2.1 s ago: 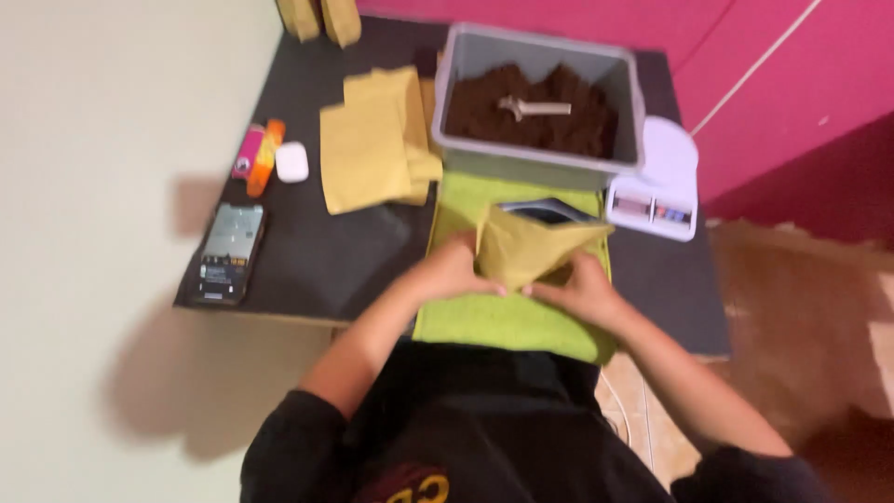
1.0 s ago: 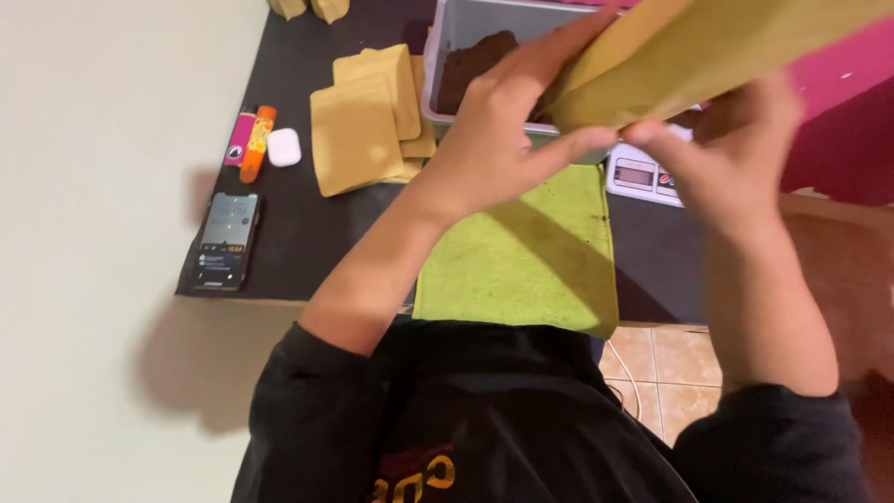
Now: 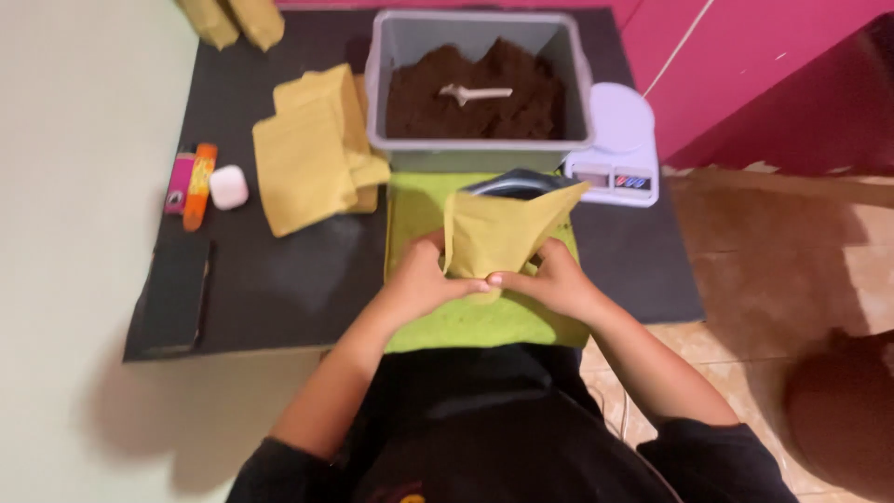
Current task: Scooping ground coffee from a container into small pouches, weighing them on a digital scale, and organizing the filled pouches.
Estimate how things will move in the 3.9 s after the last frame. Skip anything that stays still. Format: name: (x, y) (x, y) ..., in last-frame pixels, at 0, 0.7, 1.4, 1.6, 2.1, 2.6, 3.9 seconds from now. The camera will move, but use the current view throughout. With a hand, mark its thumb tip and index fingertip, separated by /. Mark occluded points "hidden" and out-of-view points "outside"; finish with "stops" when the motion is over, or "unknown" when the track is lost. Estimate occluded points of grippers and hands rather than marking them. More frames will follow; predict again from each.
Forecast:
open kraft paper coffee pouch: (500, 231) (502, 253) (474, 233) (497, 178) (486, 265) (510, 336) (523, 135)
left hand: (488, 292)/(473, 243) (486, 302)/(472, 258) (481, 290)/(454, 240) (497, 255)/(482, 212) (484, 312)/(458, 274) (469, 306)/(486, 271) (504, 232)/(479, 173)
right hand: (491, 286)/(494, 249) (490, 301)/(503, 263) (488, 298)/(506, 224) (490, 238)/(498, 196) (484, 323)/(497, 281) (500, 297)/(484, 265) (507, 218)/(515, 180)

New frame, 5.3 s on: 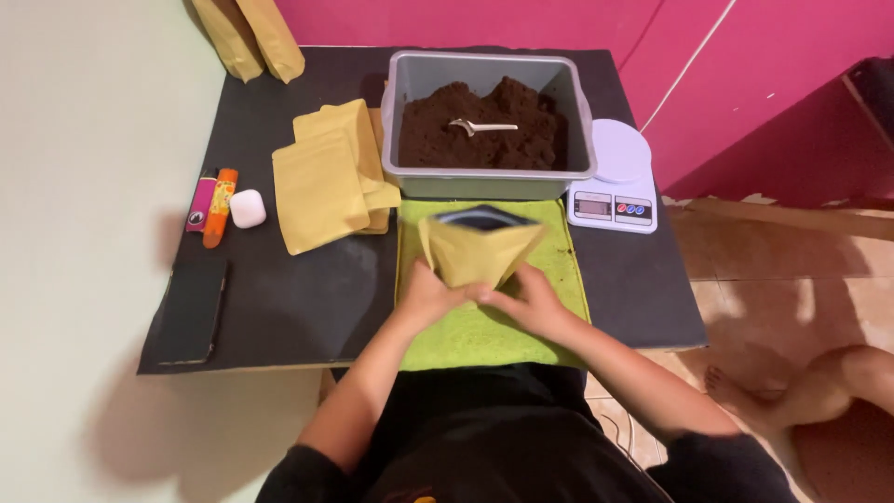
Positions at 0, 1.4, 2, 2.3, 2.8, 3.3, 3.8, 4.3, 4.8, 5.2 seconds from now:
open kraft paper coffee pouch: (479, 249) (521, 289) (513, 341) (512, 332) (511, 336) (511, 341) (523, 173) (483, 262) (530, 185) (462, 274)
left hand: (489, 294)/(462, 251) (488, 329)/(471, 295) (458, 312)/(479, 277) (462, 308)/(478, 276) (465, 303)/(485, 269) (460, 313)/(485, 279) (519, 249)/(496, 219) (485, 315)/(459, 261) (527, 262)/(500, 199) (471, 323)/(446, 265)
right hand: (468, 296)/(475, 260) (505, 316)/(519, 282) (530, 305)/(515, 284) (529, 295)/(513, 280) (526, 308)/(514, 282) (527, 309)/(514, 287) (518, 249)/(532, 215) (495, 317)/(506, 278) (498, 252)/(509, 212) (476, 325)/(490, 301)

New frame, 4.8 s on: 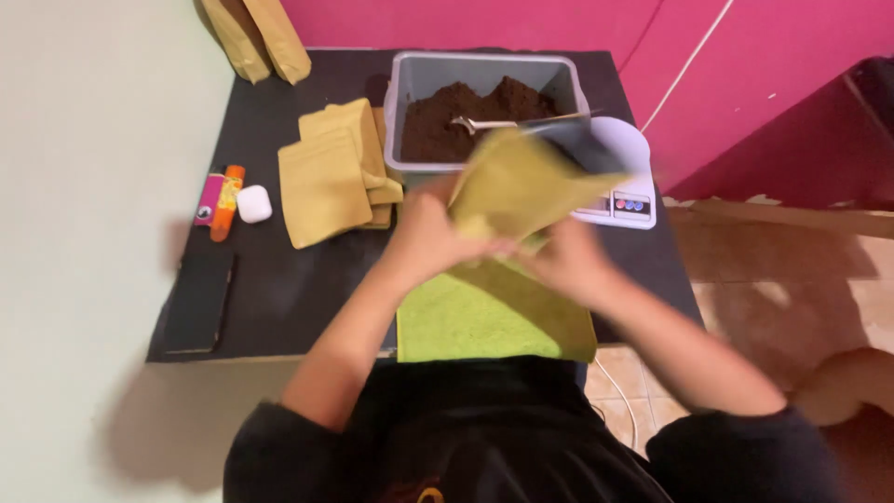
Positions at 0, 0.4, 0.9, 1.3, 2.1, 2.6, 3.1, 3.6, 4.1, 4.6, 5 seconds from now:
open kraft paper coffee pouch: (524, 184) (461, 273) (479, 330) (481, 329) (481, 288) (483, 255) (532, 165) (493, 264) (560, 126) (503, 266) (565, 227)
left hand: (521, 258)/(495, 198) (470, 320)/(446, 264) (441, 316)/(463, 281) (448, 315)/(464, 287) (476, 314)/(468, 268) (489, 305)/(464, 258) (522, 237)/(487, 176) (483, 313)/(463, 278) (517, 231)/(481, 197) (497, 308)/(470, 290) (515, 290)/(513, 214)
right hand: (494, 250)/(504, 211) (475, 323)/(489, 299) (480, 316)/(476, 281) (475, 313)/(471, 291) (472, 307)/(477, 300) (496, 311)/(501, 256) (507, 230)/(518, 201) (495, 318)/(503, 273) (508, 224)/(519, 189) (484, 319)/(493, 278) (510, 279)/(516, 241)

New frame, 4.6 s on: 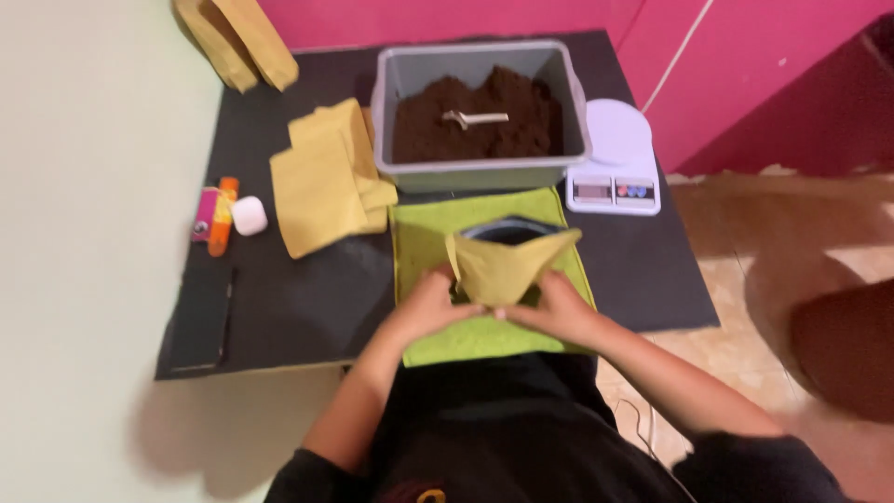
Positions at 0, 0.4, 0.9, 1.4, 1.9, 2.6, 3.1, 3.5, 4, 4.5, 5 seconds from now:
open kraft paper coffee pouch: (503, 261) (563, 219) (551, 173) (508, 256) (500, 233) (512, 215) (544, 120) (484, 221) (489, 234) (489, 260) (434, 218)
left hand: (498, 304)/(471, 287) (514, 287)/(508, 209) (536, 246)/(502, 214) (512, 312)/(492, 267) (507, 295)/(471, 265) (504, 312)/(479, 228) (537, 206)/(492, 141) (490, 273)/(462, 234) (489, 263)/(487, 210) (464, 255)/(473, 201) (458, 234)/(439, 182)
right hand: (486, 316)/(493, 273) (509, 275)/(514, 236) (520, 251)/(525, 213) (498, 321)/(505, 265) (507, 302)/(507, 244) (518, 288)/(523, 219) (506, 199)/(517, 139) (500, 278)/(499, 216) (480, 290)/(468, 235) (482, 244)/(479, 203) (522, 239)/(510, 220)

